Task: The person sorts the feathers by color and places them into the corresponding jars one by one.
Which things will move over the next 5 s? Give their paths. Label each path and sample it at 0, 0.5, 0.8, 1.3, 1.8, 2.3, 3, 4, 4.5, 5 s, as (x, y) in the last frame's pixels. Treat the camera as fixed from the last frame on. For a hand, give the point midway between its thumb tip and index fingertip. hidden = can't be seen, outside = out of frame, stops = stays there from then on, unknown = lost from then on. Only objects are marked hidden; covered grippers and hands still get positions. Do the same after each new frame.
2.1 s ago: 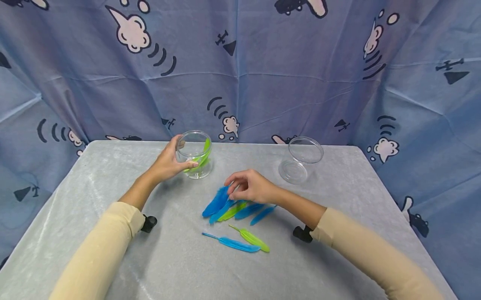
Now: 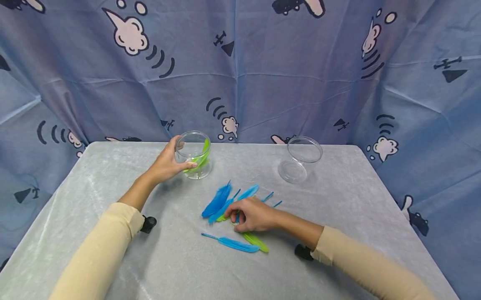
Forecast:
lime green feather: (253, 240) (252, 240) (254, 239) (254, 230) (250, 218) (243, 193) (229, 168) (212, 137) (205, 141) (198, 148)
right hand: (238, 224) (238, 223) (238, 223) (240, 216) (241, 199) (244, 171) (243, 148) (238, 125) (229, 131) (219, 139)

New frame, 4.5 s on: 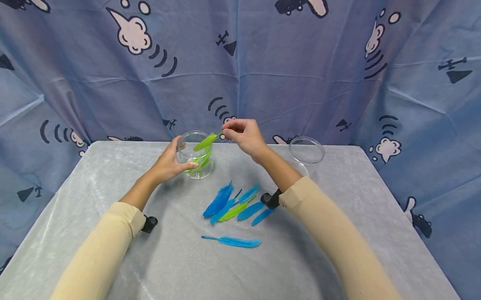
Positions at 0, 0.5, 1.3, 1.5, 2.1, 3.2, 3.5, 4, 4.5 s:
lime green feather: (207, 142) (200, 148) (199, 160) (199, 160) hidden hidden hidden hidden hidden
lime green feather: (234, 211) (234, 211) (234, 211) (234, 211) (234, 211) (238, 213) (239, 212) (239, 202) (235, 191)
right hand: (231, 131) (221, 139) (234, 156) (242, 171) (255, 192) (255, 197) (255, 197) (256, 194) (256, 185)

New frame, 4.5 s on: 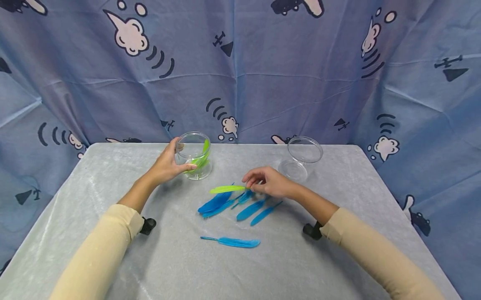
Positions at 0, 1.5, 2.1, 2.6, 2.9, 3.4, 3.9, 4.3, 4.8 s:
lime green feather: (228, 189) (222, 169) (207, 155) (204, 139) (203, 141) (201, 152) (199, 158) (198, 161) hidden
right hand: (255, 185) (237, 146) (226, 135) (227, 121) (225, 123) (219, 134) (212, 141) (229, 134) (272, 130)

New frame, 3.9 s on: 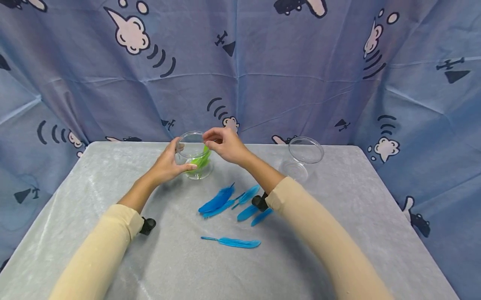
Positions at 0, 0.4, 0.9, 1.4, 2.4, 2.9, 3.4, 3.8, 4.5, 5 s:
right hand: (213, 141) (230, 134) (273, 131) (301, 133) (315, 148) (309, 154) stops

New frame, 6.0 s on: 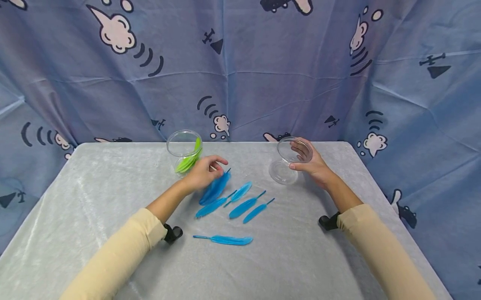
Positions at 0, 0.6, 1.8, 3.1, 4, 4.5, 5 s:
wide dark blue feather: (216, 187) (228, 165) (273, 147) (285, 164) (284, 172) stops
left hand: (233, 168) (238, 149) (279, 136) (293, 149) (264, 157) (243, 177) (232, 195)

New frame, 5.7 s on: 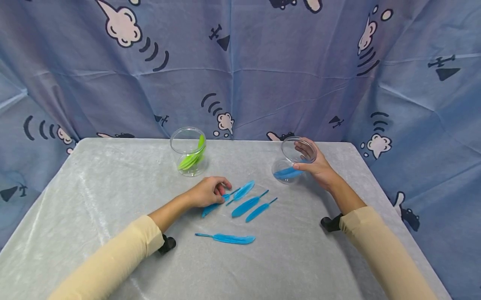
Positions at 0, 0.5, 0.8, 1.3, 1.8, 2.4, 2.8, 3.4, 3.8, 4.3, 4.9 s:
light blue feather: (215, 205) (223, 194) (232, 185) (242, 178) (251, 167) (260, 148) (273, 141) (282, 143) (289, 146) (293, 150) (289, 165)
left hand: (236, 195) (242, 184) (249, 175) (253, 167) (259, 158) (264, 143) (274, 136) (285, 137) (291, 141) (296, 137) (296, 142)

